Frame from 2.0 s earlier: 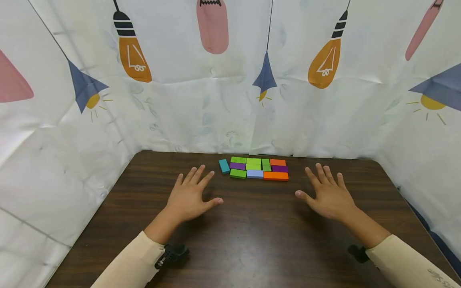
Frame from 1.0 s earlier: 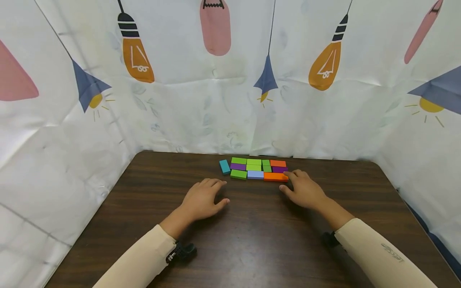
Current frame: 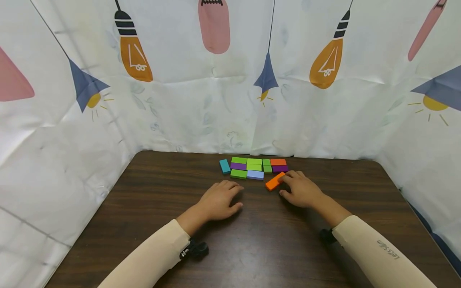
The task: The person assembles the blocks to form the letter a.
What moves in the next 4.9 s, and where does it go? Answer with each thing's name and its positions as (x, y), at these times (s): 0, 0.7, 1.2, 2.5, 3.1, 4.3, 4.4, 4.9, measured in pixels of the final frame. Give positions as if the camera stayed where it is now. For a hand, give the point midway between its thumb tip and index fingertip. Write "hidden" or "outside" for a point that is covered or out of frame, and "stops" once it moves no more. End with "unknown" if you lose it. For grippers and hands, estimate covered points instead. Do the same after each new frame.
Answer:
small green square block: (267, 169) (267, 169) (267, 169) (267, 169) (267, 168) (266, 168) (266, 168) (277, 165)
left hand: (236, 198) (253, 203) (265, 202) unknown
right hand: (274, 188) (271, 190) (271, 190) (261, 170) (258, 171) (257, 172) (258, 172) (270, 167)

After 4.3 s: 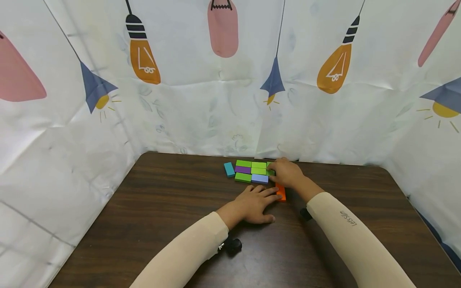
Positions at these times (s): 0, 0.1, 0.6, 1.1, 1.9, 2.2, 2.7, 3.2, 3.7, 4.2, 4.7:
small green square block: (271, 172) (271, 172) (282, 170) (295, 184) (294, 203) (290, 205) (283, 204) stops
right hand: (262, 176) (262, 176) (275, 171) (289, 187) (286, 206) (284, 207) (279, 204) (278, 204) (277, 195) stops

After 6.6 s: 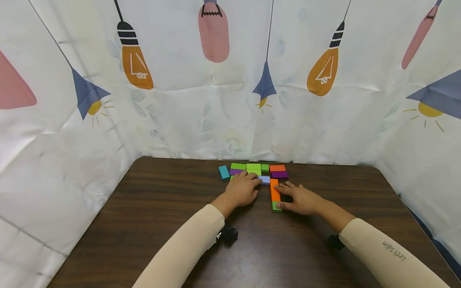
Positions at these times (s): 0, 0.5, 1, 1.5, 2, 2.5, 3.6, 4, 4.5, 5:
left hand: (254, 187) (254, 187) (250, 183) (233, 183) (238, 181) (239, 179) (240, 179) (240, 178) (227, 171) (219, 172)

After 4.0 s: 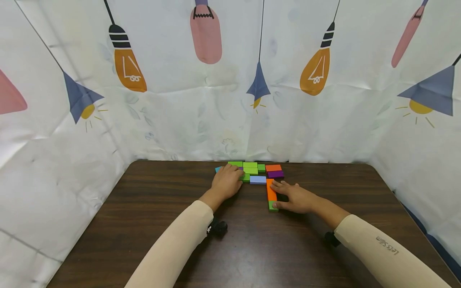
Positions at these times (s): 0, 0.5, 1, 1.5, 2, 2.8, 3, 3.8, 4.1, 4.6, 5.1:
teal block: (218, 170) (224, 175) (221, 173) (221, 174) (221, 177) (240, 198) (245, 202) (260, 215) (264, 220) (271, 222) (273, 220)
left hand: (236, 179) (223, 172) (215, 173) (213, 175) (212, 179) (232, 202) (237, 206) (252, 221) (257, 225) (263, 227) (265, 226)

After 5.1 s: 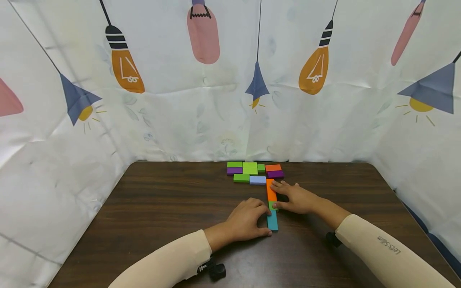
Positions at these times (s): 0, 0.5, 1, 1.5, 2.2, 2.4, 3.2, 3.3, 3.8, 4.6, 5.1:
violet block: (235, 170) (235, 170) (235, 170) (235, 170) (235, 170) (236, 171) (225, 173) (223, 173) (218, 180) (227, 189) (239, 195)
left hand: (265, 227) (268, 226) (268, 227) (255, 206) (228, 180) (228, 179) (217, 178) (215, 178) (209, 181) (219, 192) (231, 199)

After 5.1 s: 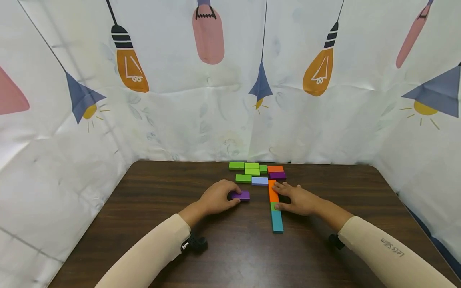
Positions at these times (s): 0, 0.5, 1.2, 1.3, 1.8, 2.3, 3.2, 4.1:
violet block: (241, 196) (252, 201) (257, 205) (258, 206) stops
left hand: (233, 199) (243, 204) (250, 209) (251, 209) (254, 210) (255, 210) (248, 195) (231, 176)

